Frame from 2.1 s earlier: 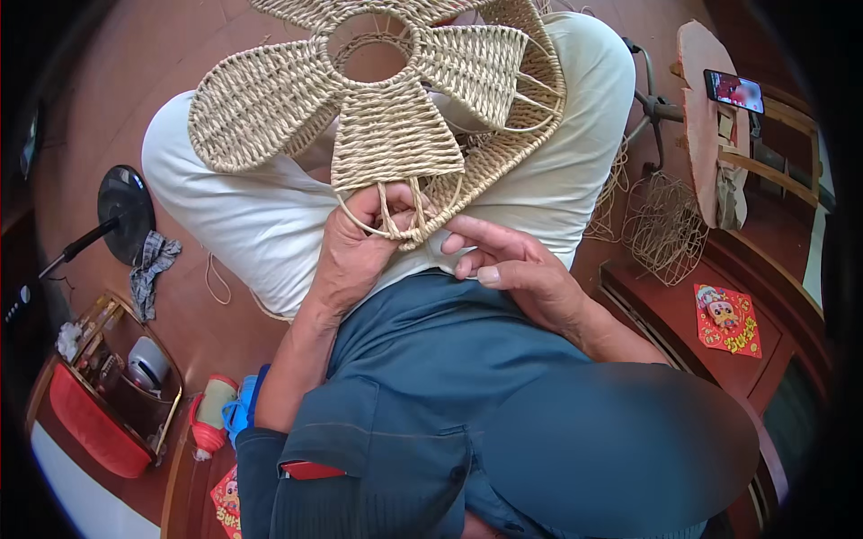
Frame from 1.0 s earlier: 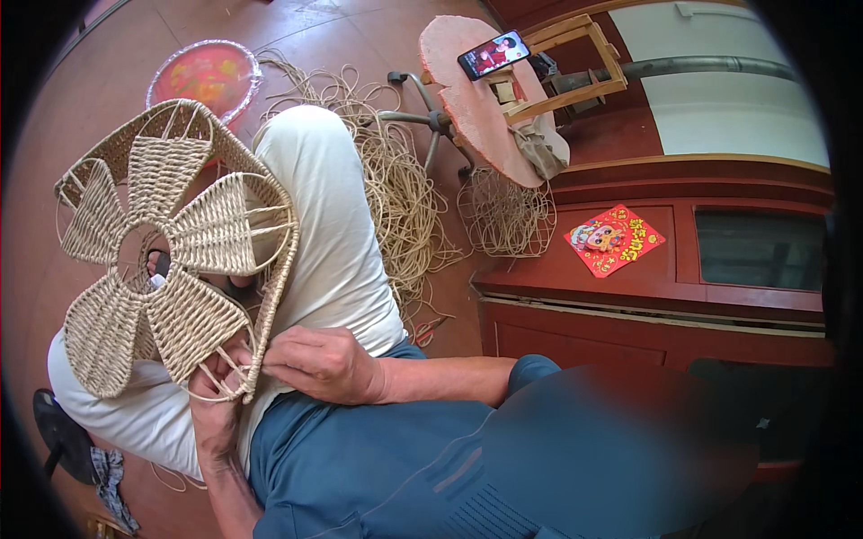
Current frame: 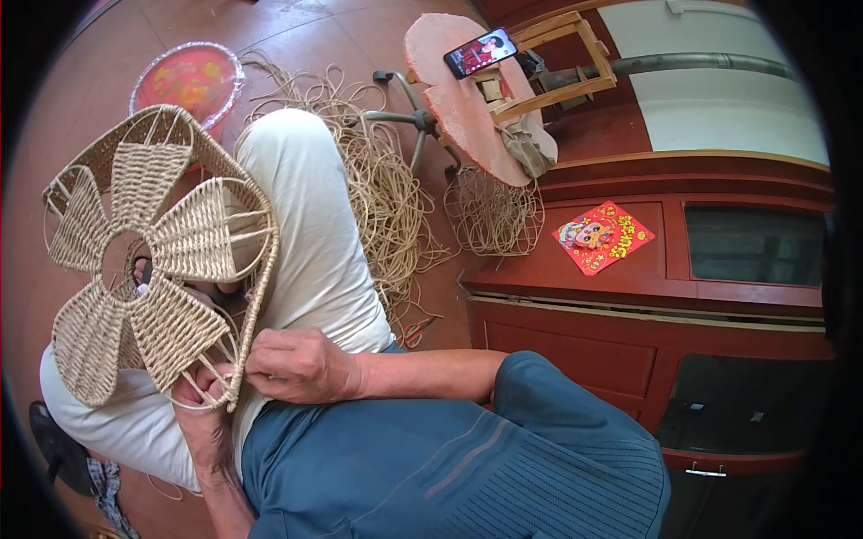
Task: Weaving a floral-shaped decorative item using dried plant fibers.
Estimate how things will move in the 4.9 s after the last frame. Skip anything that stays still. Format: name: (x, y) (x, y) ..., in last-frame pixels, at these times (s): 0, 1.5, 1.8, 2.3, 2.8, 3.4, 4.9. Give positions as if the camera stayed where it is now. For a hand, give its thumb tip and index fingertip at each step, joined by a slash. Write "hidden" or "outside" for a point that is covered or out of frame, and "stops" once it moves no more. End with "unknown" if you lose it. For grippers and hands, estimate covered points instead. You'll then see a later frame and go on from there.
flower-shaped woven basket: (159, 253) (163, 283) stops
long twisted fiber cord: (164, 488) (215, 412) (147, 482) (222, 389) (212, 371) (208, 380) (214, 361)
left hand: (229, 375)/(220, 355) (240, 382)/(203, 394) (242, 383)/(227, 364) (229, 367)/(220, 359) (223, 363)/(217, 353) (223, 368)/(218, 363) (205, 360)/(191, 348)
right hand: (255, 371)/(257, 369) (257, 375)/(271, 394) (244, 388)/(271, 399) (244, 357)/(233, 341) (243, 357)/(238, 344) stops

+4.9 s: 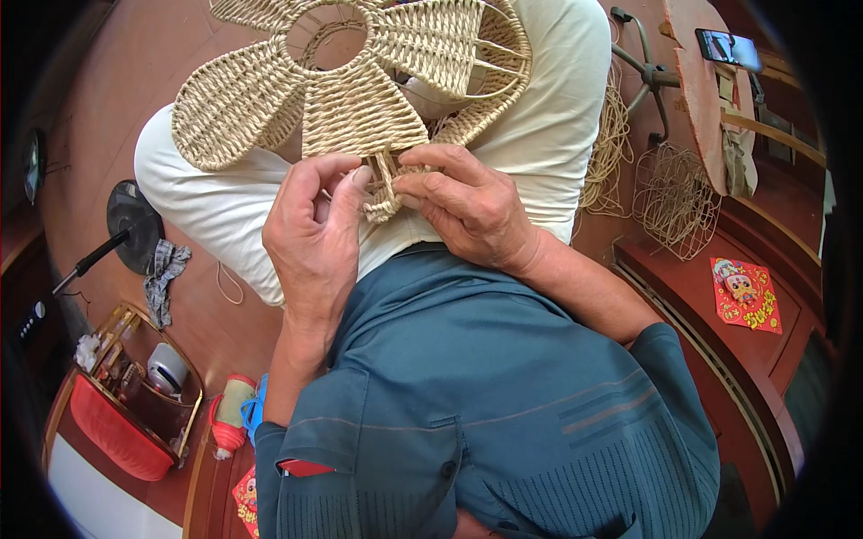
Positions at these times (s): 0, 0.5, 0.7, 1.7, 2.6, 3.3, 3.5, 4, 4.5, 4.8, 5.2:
long twisted fiber cord: (371, 182) (389, 190) (382, 188) (341, 239) (365, 220) (360, 209) (358, 206) (281, 224) (265, 205) (268, 198) (270, 197)
left hand: (360, 177)/(350, 158) (371, 195)/(380, 119) (375, 189)/(356, 113) (361, 227)/(327, 204) (362, 234)/(359, 238) (350, 200)/(346, 191) (346, 190)/(339, 187) (335, 194)/(320, 160) (335, 212)/(324, 188) (338, 229)/(332, 212) (321, 246)/(320, 227)
right hand: (413, 197)/(407, 182) (411, 197)/(401, 184) (409, 197)/(401, 185) (392, 208)/(382, 200) (385, 211)/(386, 208) (378, 217)/(386, 211) (377, 212)/(380, 206) (376, 209)/(372, 202) (374, 210)/(377, 205) (375, 212)/(382, 206) (361, 218)/(365, 207)

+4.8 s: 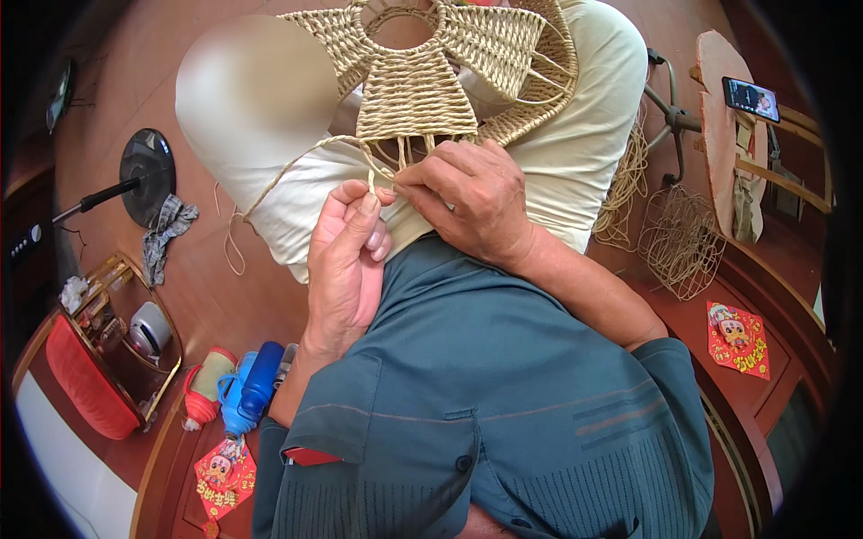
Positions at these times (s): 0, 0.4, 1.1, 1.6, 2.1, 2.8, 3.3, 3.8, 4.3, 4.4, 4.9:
flower-shaped woven basket: (407, 65) (406, 66) (408, 62) (403, 60) (404, 52) (389, 30) (403, 34) (423, 53) (423, 50) (425, 50) (429, 54)
long twisted fiber cord: (303, 155) (308, 152) (291, 259) (319, 197) (254, 247) (272, 259) (289, 263) (201, 302) (189, 284) (190, 287) (197, 289)
left hand: (368, 198)/(363, 183) (349, 210)/(350, 193) (161, 401)/(166, 395) (294, 229)/(287, 213) (181, 320)/(181, 320) (142, 296)/(143, 296) (60, 228)/(61, 258) (39, 223)/(46, 276) (41, 227)/(45, 271) stops
right hand: (406, 190)/(415, 184) (392, 192)/(399, 181) (397, 176)/(410, 176) (403, 173)/(411, 169) (409, 172)/(417, 168) (427, 167)/(435, 167) (457, 185)/(458, 181) (459, 203)/(462, 196) (445, 198)/(453, 190) (447, 198)/(452, 191) (454, 208)/(456, 199)

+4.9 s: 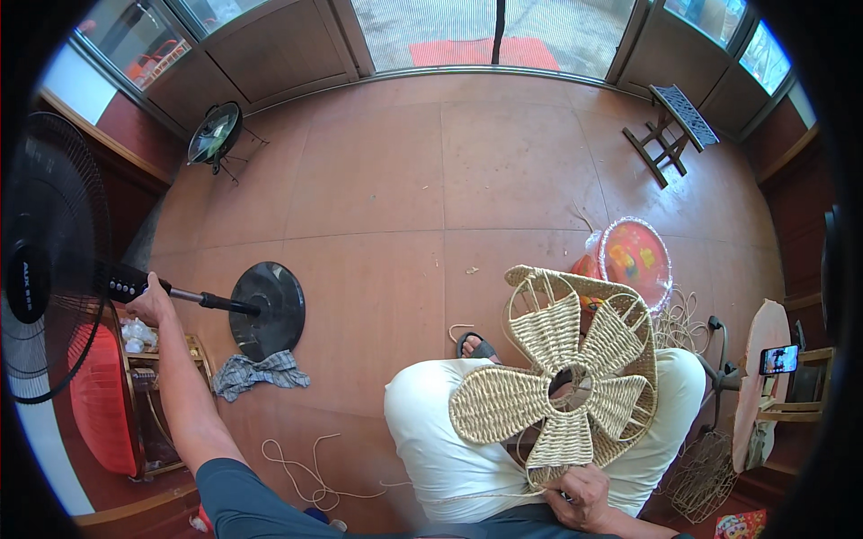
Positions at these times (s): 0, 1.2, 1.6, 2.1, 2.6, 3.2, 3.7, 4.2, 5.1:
flower-shaped woven basket: (564, 377) (553, 401) (553, 404) (551, 401) (549, 402) (571, 381) (564, 405) (559, 404) (559, 382)
long twisted fiber cord: (318, 478) (440, 470) (449, 468) (446, 458) (450, 460) (465, 473) (565, 467) (598, 442) (465, 472)
left hand: (151, 272)/(130, 304) (505, 469)/(506, 460) (518, 471)/(516, 464) (518, 459)/(514, 457) (519, 473)/(517, 466) (507, 467)/(505, 467) (530, 478)/(540, 474) (546, 472)/(548, 470) (542, 475)/(548, 464)
right hand: (546, 491)/(552, 488) (532, 464)/(542, 461) (539, 463)/(547, 457) (537, 458)/(539, 450) (539, 470)/(538, 445) (528, 475)/(541, 462) (591, 466)/(594, 455) (635, 434)/(639, 424) (567, 455)/(593, 402)

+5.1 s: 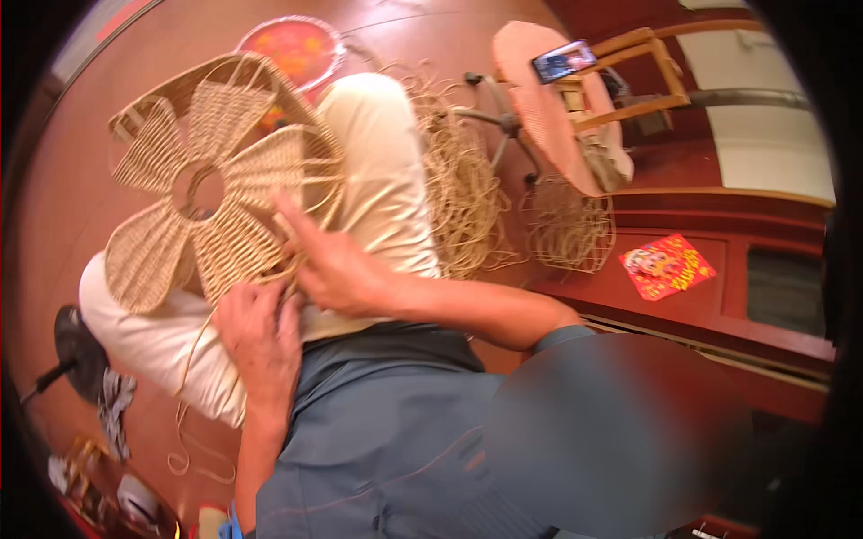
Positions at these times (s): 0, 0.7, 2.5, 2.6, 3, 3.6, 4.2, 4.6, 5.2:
long twisted fiber cord: (196, 344) (201, 337) (295, 268) (295, 267) (369, 219) (361, 228) (389, 197) (327, 247) (356, 225)
left hand: (293, 299)/(284, 283) (289, 297)/(283, 278) (295, 296)/(291, 291) (294, 296)/(290, 290) (292, 291)/(294, 289) (291, 295)/(292, 290) (303, 290)/(302, 287) stops
right hand: (310, 262)/(288, 187) (300, 253)/(283, 176) (330, 248)/(326, 234) (325, 253)/(322, 241) (412, 207)/(416, 185) (418, 226)/(415, 196) (477, 153)/(473, 154) (340, 248)/(342, 235) (412, 191)/(408, 157)

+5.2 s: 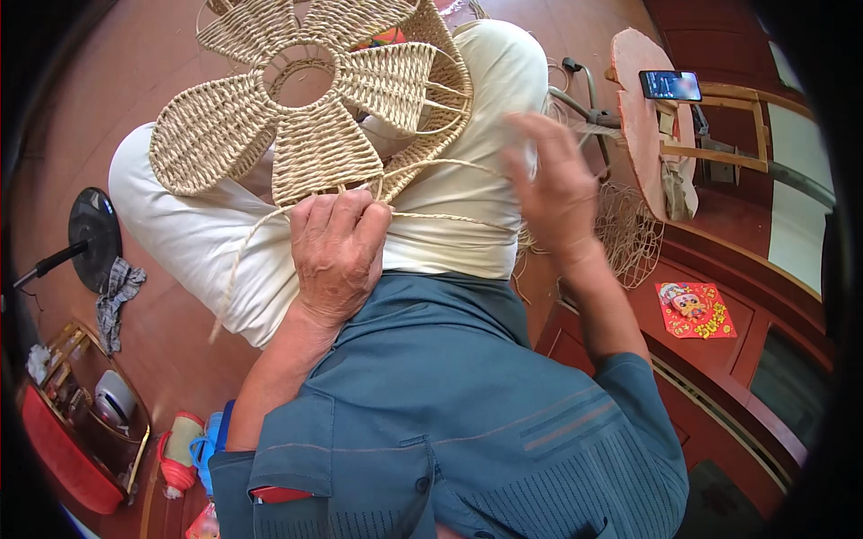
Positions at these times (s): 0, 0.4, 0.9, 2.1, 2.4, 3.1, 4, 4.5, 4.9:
long twisted fiber cord: (452, 163) (455, 156) (470, 170) (586, 208) (463, 191) (457, 177) (467, 179) stops
left hand: (383, 213)/(385, 211) (382, 214)/(385, 210) (381, 215)/(385, 211) (382, 212)/(383, 209) (375, 210)/(371, 203) (337, 203)/(332, 194) (339, 205)/(335, 169) (321, 207)/(319, 174) (319, 209)/(291, 178)
right hand: (519, 149)/(527, 115) (515, 151)/(516, 137) (575, 150)/(576, 124) (738, 297)/(733, 303) (708, 233)/(708, 222) (388, 220)/(367, 200) (370, 227)/(364, 209) (371, 227)/(365, 206) (369, 228)/(353, 211)

